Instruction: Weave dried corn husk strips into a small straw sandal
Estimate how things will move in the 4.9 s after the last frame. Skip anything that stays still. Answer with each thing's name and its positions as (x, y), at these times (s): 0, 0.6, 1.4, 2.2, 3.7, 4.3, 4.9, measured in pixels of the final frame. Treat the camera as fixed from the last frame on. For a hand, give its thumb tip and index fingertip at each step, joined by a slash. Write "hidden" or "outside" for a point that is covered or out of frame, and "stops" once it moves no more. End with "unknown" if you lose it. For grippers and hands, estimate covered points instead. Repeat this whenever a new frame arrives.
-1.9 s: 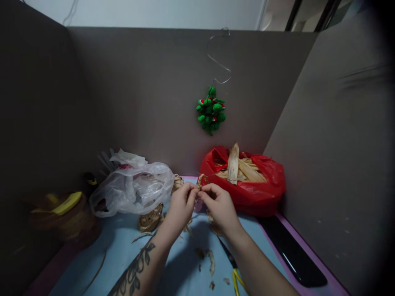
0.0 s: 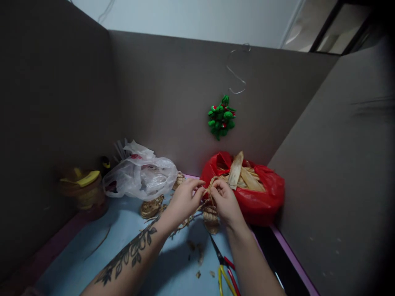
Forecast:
braided corn husk cord: (209, 187) (203, 187) (205, 183) (205, 187) (208, 184) (182, 162) (178, 160)
wide dried corn husk leaf: (251, 180) (251, 180) (251, 180) (251, 180) (251, 180) (246, 175) (253, 171)
left hand: (204, 190)/(210, 186) (205, 193)/(202, 197) (206, 188)/(203, 194) (207, 191)/(203, 197) (208, 190)/(204, 196) (182, 166)/(181, 174) (177, 163)/(177, 172)
right hand: (209, 187)/(214, 190) (207, 192)/(205, 194) (207, 190)/(206, 187) (208, 193)/(207, 193) (208, 194)/(207, 196) (252, 171)/(249, 167) (258, 162)/(257, 161)

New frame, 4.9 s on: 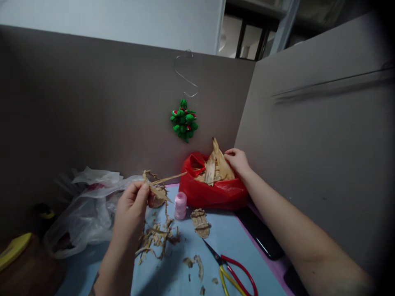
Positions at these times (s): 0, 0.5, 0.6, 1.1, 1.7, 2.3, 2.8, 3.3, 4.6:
braided corn husk cord: (148, 181) (150, 182) (151, 183) (161, 185) (186, 195) (153, 182) (165, 184) (137, 178) (188, 190)
wide dried corn husk leaf: (223, 164) (221, 152) (223, 147) (204, 171) (189, 205) (170, 199) (175, 206) (220, 152) (219, 166)
narrow corn husk strip: hidden hidden hidden hidden hidden (190, 181) (172, 195) (148, 212) (184, 237)
left hand: (148, 185)/(150, 195) (152, 186)/(153, 196) (153, 185)/(154, 196) (164, 186)/(169, 190) (187, 195)/(187, 202) (155, 186)/(156, 188) (169, 188)/(170, 192) (140, 180)/(143, 183) (191, 199)/(191, 209)
right hand: (225, 155)/(224, 154) (220, 154)/(222, 157) (223, 148)/(226, 150) (205, 167)/(211, 170) (191, 202)/(194, 193) (212, 185)/(217, 182) (188, 210)/(192, 206) (219, 163)/(222, 164) (195, 193)/(193, 195)

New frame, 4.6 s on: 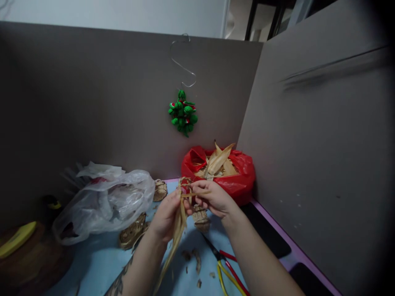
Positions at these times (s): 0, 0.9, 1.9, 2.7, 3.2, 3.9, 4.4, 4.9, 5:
narrow corn husk strip: (177, 233) (222, 235) (192, 219) (188, 217) (188, 213) (190, 218) (191, 221) (196, 227) (200, 230)
left hand: (185, 195)/(185, 204) (182, 192)/(180, 201) (187, 199)/(188, 207) (183, 201)/(186, 205) (180, 193)/(179, 203) (178, 192)/(174, 200) (181, 192)/(178, 201) stops
right hand: (191, 188)/(189, 190) (222, 194)/(226, 193) (191, 195)/(188, 194) (187, 198)/(184, 196) (194, 193)/(193, 189) (179, 206)/(174, 207) (179, 198)/(182, 196) (177, 201)/(182, 200) (176, 204)/(183, 201)

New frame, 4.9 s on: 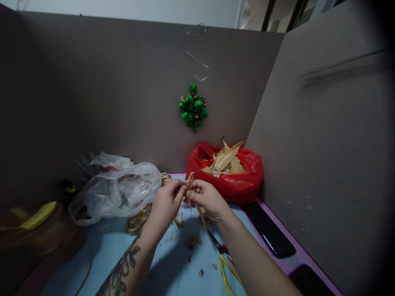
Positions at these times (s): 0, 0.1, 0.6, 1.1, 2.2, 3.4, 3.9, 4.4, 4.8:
braided corn husk cord: (189, 181) (189, 181) (191, 182) (190, 182) (195, 178) (179, 180) (184, 179) (188, 181) (189, 180)
left hand: (185, 189)/(185, 193) (185, 187)/(184, 195) (186, 188)/(186, 196) (187, 192)/(192, 187) (191, 199)/(201, 191) (183, 185)/(180, 190) (184, 185)/(183, 191) (185, 190)/(185, 194) (184, 186)/(189, 188)
right hand: (184, 193)/(189, 192) (183, 195)/(190, 193) (190, 191)/(189, 197) (193, 190)/(191, 193) (194, 184)/(197, 187) (185, 191)/(185, 194) (186, 190)/(186, 185) (188, 190)/(191, 193) (190, 189)/(191, 193)

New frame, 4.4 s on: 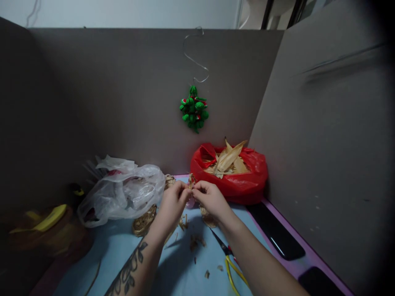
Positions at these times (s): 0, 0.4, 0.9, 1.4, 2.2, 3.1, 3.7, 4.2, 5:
left hand: (189, 191)/(189, 195) (187, 187)/(192, 189) (193, 194)/(199, 194) (188, 209)/(197, 190) (192, 196)/(192, 200) (187, 186)/(186, 192) (191, 188)/(191, 195) (190, 192)/(193, 190) (188, 190)/(193, 184)
right hand: (191, 191)/(195, 194) (193, 190)/(194, 194) (197, 187)/(197, 192) (195, 188)/(198, 192) (195, 193)/(195, 195) (187, 194)/(183, 194) (194, 190)/(192, 192) (198, 190)/(197, 194) (194, 188)/(198, 190)

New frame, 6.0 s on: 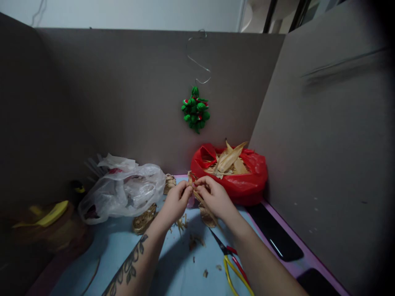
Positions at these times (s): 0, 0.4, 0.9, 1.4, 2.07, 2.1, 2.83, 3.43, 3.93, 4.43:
braided corn husk cord: (191, 180) (188, 179) (176, 171) (177, 174) (190, 181) (190, 181) (193, 182) (189, 178) (161, 169) (183, 177)
wide dried corn husk leaf: (231, 158) (231, 158) (229, 156) (230, 151) (194, 197) (194, 197) (197, 194) (202, 187) (171, 174) hidden
left hand: (193, 188)/(193, 194) (191, 185)/(189, 192) (179, 176)/(180, 184) (179, 177)/(181, 186) (193, 186)/(192, 194) (194, 187)/(192, 194) (198, 188)/(196, 198) (193, 183)/(191, 193) (165, 172)/(166, 180) (187, 182)/(189, 188)
right hand: (199, 187)/(196, 186) (195, 190)/(196, 185) (233, 158)/(233, 156) (228, 153)/(237, 148) (193, 203)/(199, 192) (193, 203)/(199, 193) (194, 197)/(199, 201) (194, 195)/(193, 197) (252, 172)/(254, 175) unknown

